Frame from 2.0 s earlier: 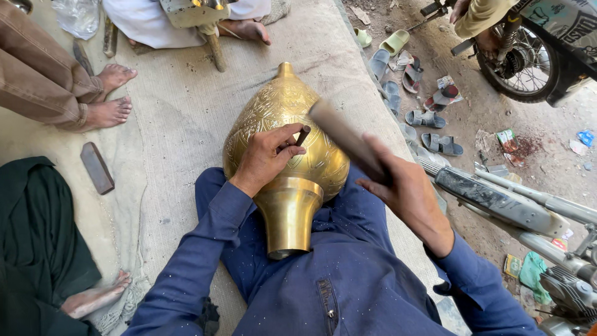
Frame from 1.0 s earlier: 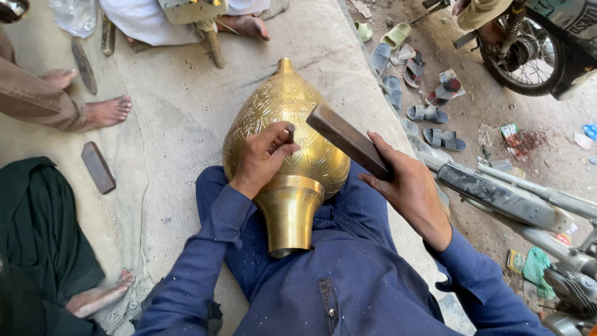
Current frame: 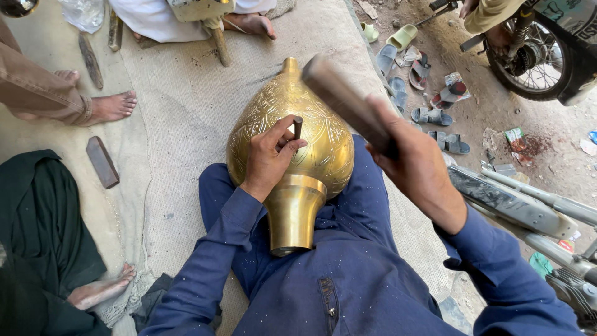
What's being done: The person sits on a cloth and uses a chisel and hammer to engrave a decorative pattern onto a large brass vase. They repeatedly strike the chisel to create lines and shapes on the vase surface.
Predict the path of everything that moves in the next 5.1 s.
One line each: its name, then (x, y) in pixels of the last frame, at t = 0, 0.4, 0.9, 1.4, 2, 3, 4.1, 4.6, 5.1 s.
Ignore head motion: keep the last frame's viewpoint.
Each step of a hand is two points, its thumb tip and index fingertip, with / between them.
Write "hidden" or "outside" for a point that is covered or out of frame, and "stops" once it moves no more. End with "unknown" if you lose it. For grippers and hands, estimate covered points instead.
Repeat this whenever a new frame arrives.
small metal chisel: (298, 129) (300, 132) (301, 137) (299, 141) (298, 145) (291, 120) (292, 127) stops
dark wooden bar mallet: (362, 117) (359, 130) (359, 131) (366, 142) (365, 159) (354, 79) (362, 88) (353, 81) (354, 83)
left hand: (305, 144)/(297, 118) (306, 145)/(298, 119) (308, 148)/(301, 125) (307, 152)/(300, 129) (304, 155)/(296, 132) (302, 129)/(289, 103) (304, 135)/(288, 113) (300, 134)/(285, 108) (303, 137)/(288, 112)
right hand: (367, 149)/(373, 93) (363, 158)/(365, 104) (362, 161)/(379, 106) (364, 170)/(386, 121) (364, 182)/(365, 139) (362, 109)/(352, 53) (357, 112)/(336, 57) (361, 106)/(345, 52) (360, 101)/(333, 52)

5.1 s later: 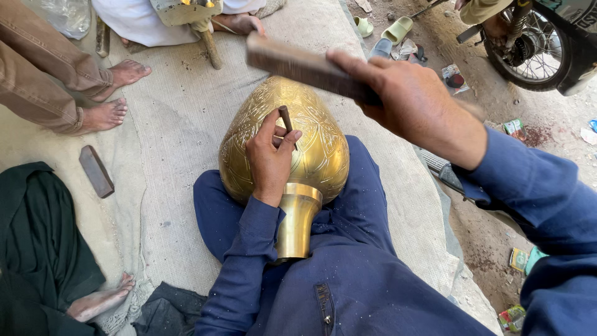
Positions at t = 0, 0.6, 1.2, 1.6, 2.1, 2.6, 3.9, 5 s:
small metal chisel: (287, 122) (291, 125) (287, 123) (291, 124) (292, 126) (296, 132) (292, 134) (285, 132)
dark wooden bar mallet: (350, 79) (380, 97) (350, 83) (366, 92) (358, 90) (348, 90) (387, 113) (383, 123)
left hand: (300, 134)/(284, 109) (302, 135)/(286, 111) (299, 132)/(282, 107) (303, 134)/(286, 109) (306, 137)/(289, 113) (307, 142)/(294, 122) (304, 141)/(287, 118) (299, 139)/(282, 116)
right hand: (356, 97)/(326, 48) (364, 119)/(335, 77) (360, 98)/(336, 52) (355, 111)/(334, 63) (356, 120)/(334, 60) (362, 131)/(348, 65) (370, 131)/(338, 98) (369, 136)/(350, 92)

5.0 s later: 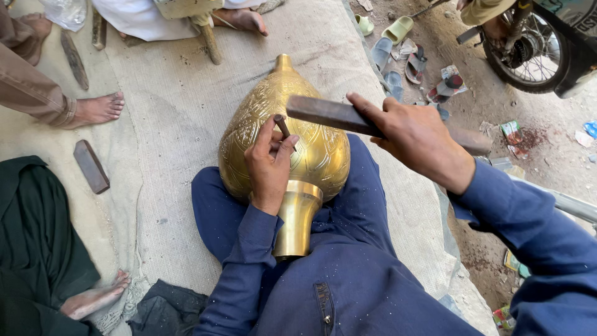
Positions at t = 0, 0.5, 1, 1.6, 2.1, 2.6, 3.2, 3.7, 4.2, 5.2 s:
small metal chisel: (284, 130) (289, 127) (292, 131) (296, 139) (291, 129) (295, 131) (297, 138) (298, 138) (298, 143) (292, 134)
dark wooden bar mallet: (382, 123) (349, 92) (376, 116) (366, 128) (359, 94) (355, 96) (389, 130) (385, 132) (377, 136) (356, 98)
left hand: (297, 138)/(281, 114) (300, 139)/(286, 114) (303, 140)/(287, 117) (305, 146)/(293, 124) (301, 140)/(289, 116) (307, 143)/(292, 120) (307, 146)/(295, 123) (306, 148)/(296, 125) (307, 149)/(297, 132) (302, 143)/(291, 120)
right hand: (368, 136)/(349, 92) (359, 112)/(333, 60) (372, 129)/(344, 92) (370, 149)/(350, 103) (371, 122)/(365, 69) (370, 129)/(357, 72) (380, 150)/(354, 113) (377, 148)/(355, 111) (372, 158)/(353, 116) (364, 123)/(349, 71)

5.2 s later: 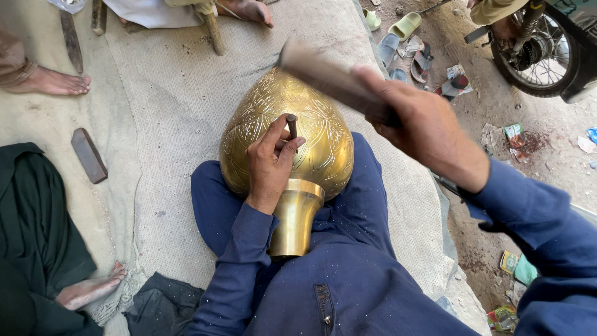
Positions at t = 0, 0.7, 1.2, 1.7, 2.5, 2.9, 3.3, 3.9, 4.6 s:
small metal chisel: (293, 129) (295, 132) (295, 138) (299, 143) (295, 132) (297, 134) (297, 133) (297, 139) (293, 143)
dark wooden bar mallet: (359, 95) (360, 97) (385, 122) (393, 126) (363, 99) (384, 122) (369, 92) (370, 121) (387, 134)
left hand: (303, 139)/(293, 115) (305, 142)/(294, 121) (305, 145)/(294, 125) (308, 150)/(298, 132) (303, 141)/(293, 118) (304, 141)/(295, 120) (305, 145)/(296, 123) (306, 149)/(297, 129) (303, 149)/(295, 132)
right hand: (366, 121)/(354, 67) (371, 130)/(354, 75) (382, 136)/(356, 103) (379, 136)/(360, 103) (369, 131)/(365, 76) (373, 134)/(356, 99) (377, 134)/(384, 73) (373, 148)/(365, 99) (381, 146)/(368, 110)

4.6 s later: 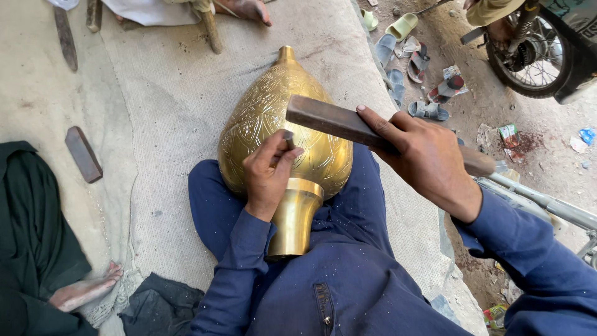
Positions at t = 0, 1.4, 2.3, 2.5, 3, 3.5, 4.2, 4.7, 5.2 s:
small metal chisel: (289, 142) (293, 138) (294, 152) (294, 151) (234, 146) (262, 121) (266, 116) (287, 113) (311, 122)
dark wooden bar mallet: (382, 133) (360, 124) (365, 152) (366, 152) (373, 196) (362, 147) (322, 58) (377, 98) (369, 151)
left hand: (299, 148)/(291, 131) (302, 149)/(292, 129) (303, 155)/(296, 142) (303, 156)/(293, 139) (249, 145)/(233, 134) (274, 123)/(259, 107) (280, 123)/(258, 100) (293, 125)/(285, 94) (307, 139)/(319, 114)
right hand: (376, 145)/(363, 109) (367, 151)/(360, 100) (368, 175)/(371, 119) (363, 179)/(366, 123) (346, 210)/(361, 181) (354, 170)/(369, 132) (327, 95)/(306, 35) (362, 119)/(341, 73) (364, 179)/(375, 138)

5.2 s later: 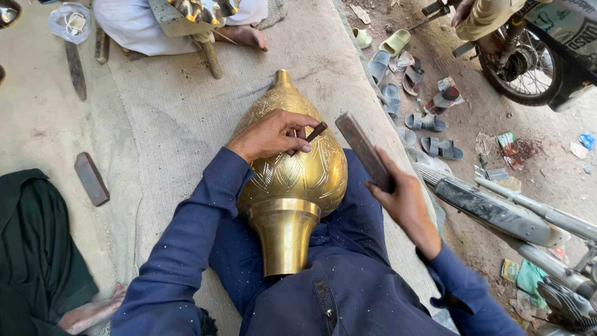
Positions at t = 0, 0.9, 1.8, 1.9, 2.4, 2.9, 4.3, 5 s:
small metal chisel: (312, 135) (300, 122) (281, 123) (280, 122) (271, 127) (269, 127) (315, 131) (318, 132)
dark wooden bar mallet: (371, 161) (376, 92) (377, 89) (339, 66) (362, 79) (339, 73) (374, 153) (380, 192)
left hand: (309, 152)/(319, 128) (303, 135)/(302, 108) (292, 132)/(281, 108) (292, 131)/(279, 107) (286, 133)/(265, 114) (284, 130)/(263, 116) (312, 147)/(321, 119) (314, 145)/(328, 123)
right hand: (367, 190)/(377, 149) (369, 128)/(372, 84) (353, 107)/(330, 71) (344, 99)/(322, 58) (330, 99)/(294, 61) (322, 93)/(290, 49) (368, 182)/(384, 135) (358, 201)/(385, 166)

